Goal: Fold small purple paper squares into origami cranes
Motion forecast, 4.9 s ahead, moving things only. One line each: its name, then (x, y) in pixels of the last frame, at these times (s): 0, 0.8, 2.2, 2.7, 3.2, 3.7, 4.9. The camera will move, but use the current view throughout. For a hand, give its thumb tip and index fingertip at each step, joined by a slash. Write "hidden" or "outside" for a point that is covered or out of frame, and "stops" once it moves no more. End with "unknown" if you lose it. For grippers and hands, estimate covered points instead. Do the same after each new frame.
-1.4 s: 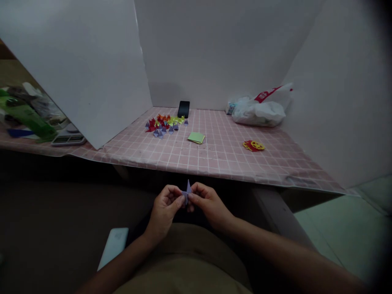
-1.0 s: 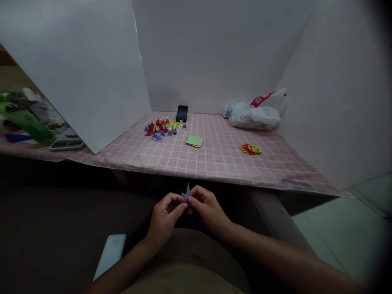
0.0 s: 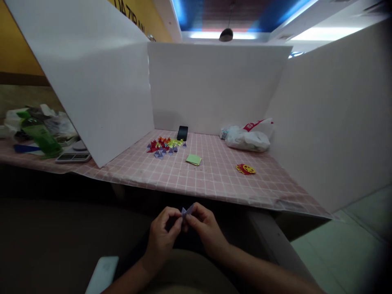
purple origami paper: (186, 212) (188, 218) (183, 218) (185, 214) (184, 222) stops
left hand: (180, 217)/(182, 219) (184, 219)/(184, 227) (181, 214)/(180, 223) (184, 219)/(184, 220) (182, 218)/(181, 218) (183, 215)/(182, 223) (183, 217)/(183, 221)
right hand: (185, 215)/(187, 220) (185, 216)/(188, 220) (184, 220)/(185, 222) (186, 219)/(189, 223) (186, 220)/(186, 221) (190, 223)/(184, 229) (189, 213)/(189, 224)

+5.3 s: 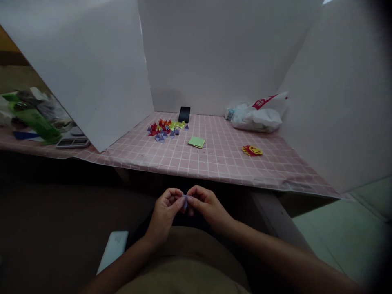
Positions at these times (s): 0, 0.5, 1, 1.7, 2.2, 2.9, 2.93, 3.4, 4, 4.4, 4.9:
purple origami paper: (186, 202) (187, 196) (186, 198) (186, 201) (184, 197) (187, 204) (187, 204) (186, 211) (185, 211) (187, 215) (188, 211)
left hand: (185, 197)/(183, 198) (187, 201)/(187, 201) (184, 202)/(182, 200) (184, 198)/(184, 200) (184, 197)/(184, 202) (186, 203)/(189, 207) (186, 203)/(189, 207) (188, 207)/(186, 213) (187, 206)/(186, 214) (189, 209)/(186, 217) (190, 205)/(185, 214)
right hand: (186, 199)/(188, 201) (187, 196)/(192, 202) (187, 202)/(189, 204) (188, 199)/(191, 203) (186, 201)/(189, 207) (187, 200)/(189, 203) (187, 201)/(189, 203) (187, 205)/(184, 207) (187, 200)/(189, 205) (186, 202)/(195, 214) (187, 198)/(194, 210)

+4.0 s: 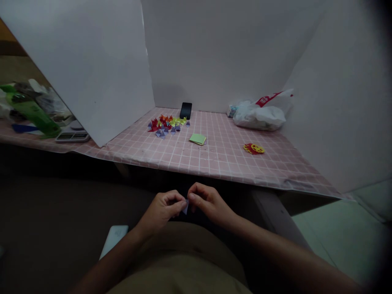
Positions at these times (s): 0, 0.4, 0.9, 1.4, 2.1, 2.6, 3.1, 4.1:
purple origami paper: (186, 207) (187, 212) (189, 207) (187, 196) (186, 194) (186, 197) (185, 201) (185, 209)
left hand: (188, 202)/(186, 210) (190, 206)/(187, 213) (190, 202)/(185, 210) (186, 195)/(184, 204) (185, 194)/(185, 200) (187, 199)/(186, 205) (184, 197)/(185, 202) (185, 204)/(184, 204)
right hand: (187, 196)/(189, 202) (186, 199)/(195, 211) (187, 195)/(194, 206) (184, 202)/(190, 212) (185, 199)/(191, 209) (186, 199)/(192, 207) (186, 200)/(189, 208) (185, 204)/(191, 213)

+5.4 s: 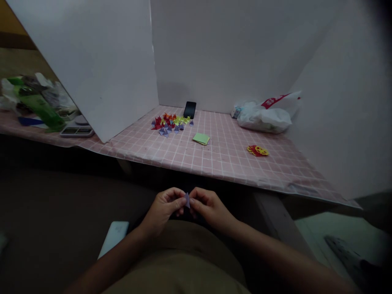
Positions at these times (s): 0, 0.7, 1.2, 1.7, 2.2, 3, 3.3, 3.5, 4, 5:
right hand: (187, 201)/(190, 206) (190, 202)/(188, 198) (191, 199)/(189, 200) (190, 200)/(191, 204) (190, 200)/(190, 200) (190, 200)/(189, 196) (191, 200)/(188, 197) (191, 200)/(189, 198) (194, 196)/(192, 200) (189, 197)/(192, 200)

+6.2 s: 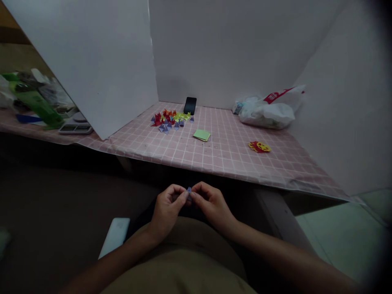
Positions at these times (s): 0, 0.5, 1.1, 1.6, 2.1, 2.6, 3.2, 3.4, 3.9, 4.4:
left hand: (189, 192)/(188, 194) (186, 194)/(187, 200) (189, 195)/(188, 197) (188, 193)/(188, 196) (189, 196)/(188, 198) (188, 196)/(188, 202) (186, 194)/(186, 199) (185, 193)/(184, 192) (187, 189)/(189, 193) (189, 193)/(190, 193)

